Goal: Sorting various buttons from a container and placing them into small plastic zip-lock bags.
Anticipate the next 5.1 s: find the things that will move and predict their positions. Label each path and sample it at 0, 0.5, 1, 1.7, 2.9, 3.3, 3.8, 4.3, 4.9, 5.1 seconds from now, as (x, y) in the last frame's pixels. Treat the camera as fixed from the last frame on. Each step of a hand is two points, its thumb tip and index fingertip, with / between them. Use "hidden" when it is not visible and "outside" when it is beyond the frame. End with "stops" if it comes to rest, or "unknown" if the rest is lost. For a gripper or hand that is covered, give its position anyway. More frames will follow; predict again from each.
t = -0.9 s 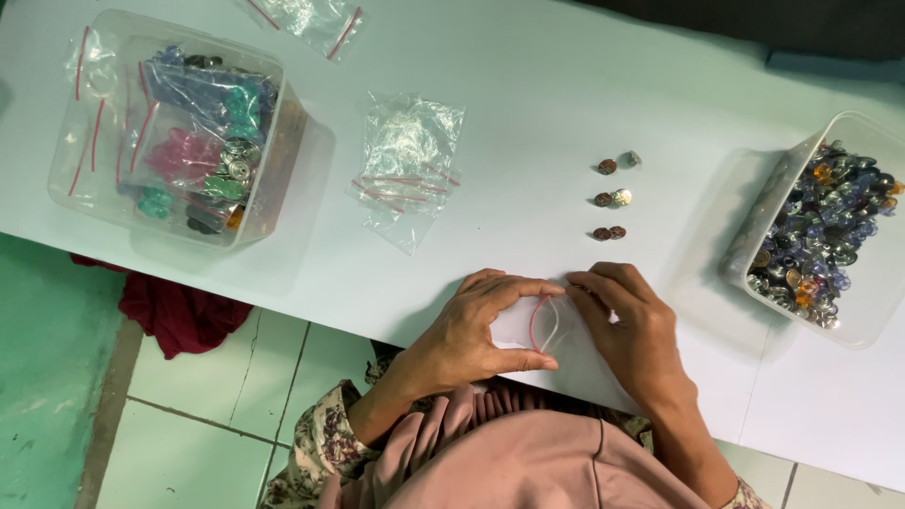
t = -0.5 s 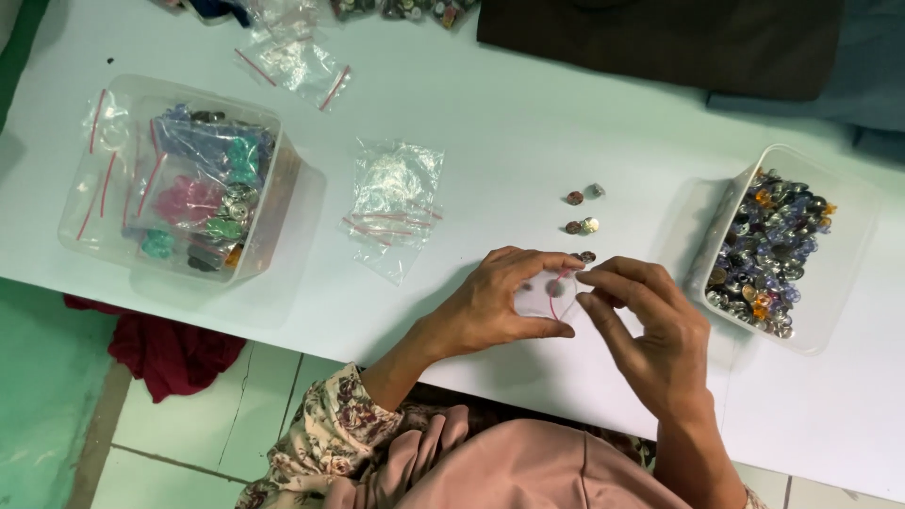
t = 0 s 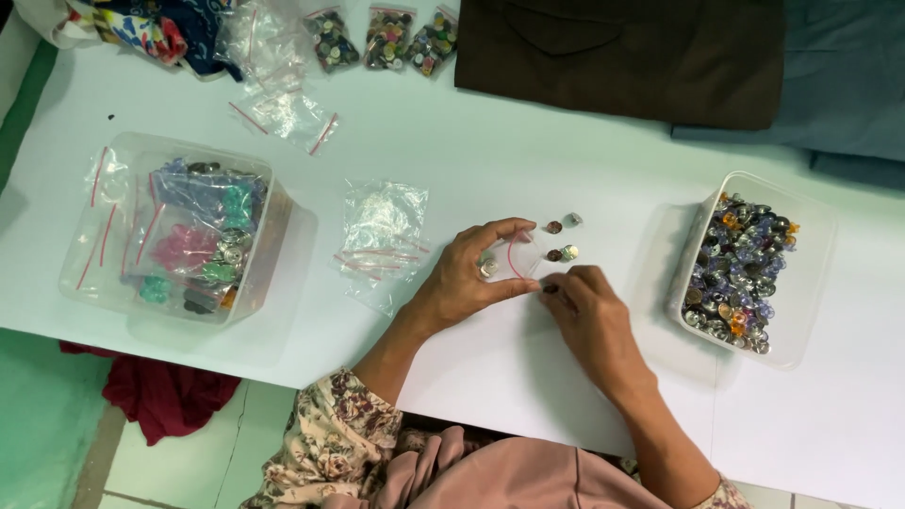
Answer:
small zip-lock bag with red seal: (509, 259) (512, 268) (497, 265) (496, 265) (498, 261) (500, 264) (499, 264) (505, 272) (518, 279) (545, 257)
left hand: (537, 292)/(531, 226) (531, 298)/(528, 237) (524, 296)/(517, 234) (520, 295)/(511, 231) (521, 293)/(513, 228) (524, 295)/(514, 232) (522, 294)/(515, 231) (529, 308)/(530, 240) (509, 256)/(549, 244) (531, 300)/(543, 247)
right hand: (547, 294)/(548, 279) (564, 275)/(566, 263) (581, 247)/(587, 233) (552, 264)/(553, 252) (536, 250)/(531, 239) (530, 252)/(526, 239) (519, 323)/(510, 311) (554, 267)/(552, 255) (529, 289)/(536, 277) (558, 264)/(560, 262)

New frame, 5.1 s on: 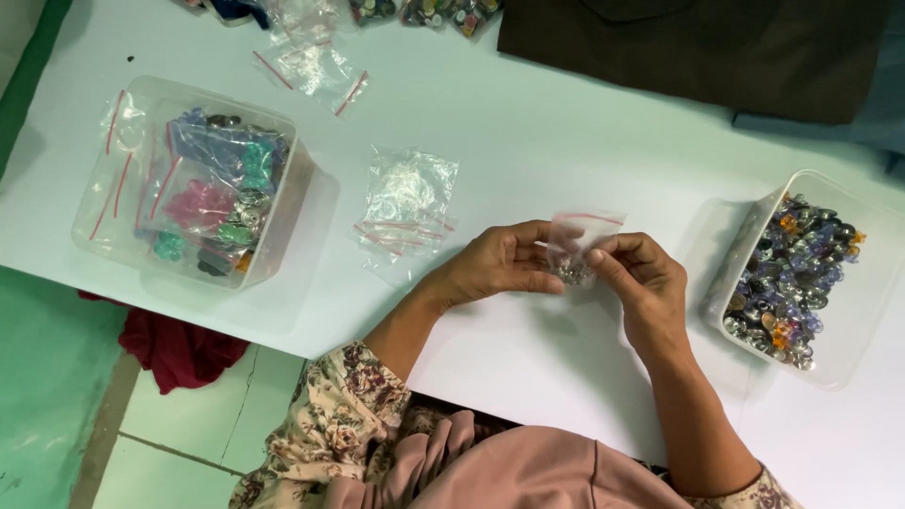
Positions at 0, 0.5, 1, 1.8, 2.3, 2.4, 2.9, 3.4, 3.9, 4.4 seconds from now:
small zip-lock bag with red seal: (580, 247) (584, 242) (587, 231) (608, 251) (612, 259) (611, 259) (608, 259) (598, 248) (588, 240) (578, 238)
left hand: (561, 294)/(579, 236) (561, 279)/(566, 218) (568, 260)/(574, 239) (571, 284)/(569, 269) (578, 295)/(577, 272) (580, 298)/(579, 272) (583, 279)/(578, 268) (573, 254)/(572, 258) (579, 265)/(574, 260) (568, 255)/(561, 260)
right hand: (591, 255)/(593, 254) (560, 272)/(566, 255) (593, 256)/(587, 254) (601, 254)/(599, 251) (584, 269)/(586, 271) (582, 272)/(584, 274) (587, 261)/(589, 258) (587, 257)/(587, 263) (590, 257)/(587, 265) (581, 259)/(582, 259)

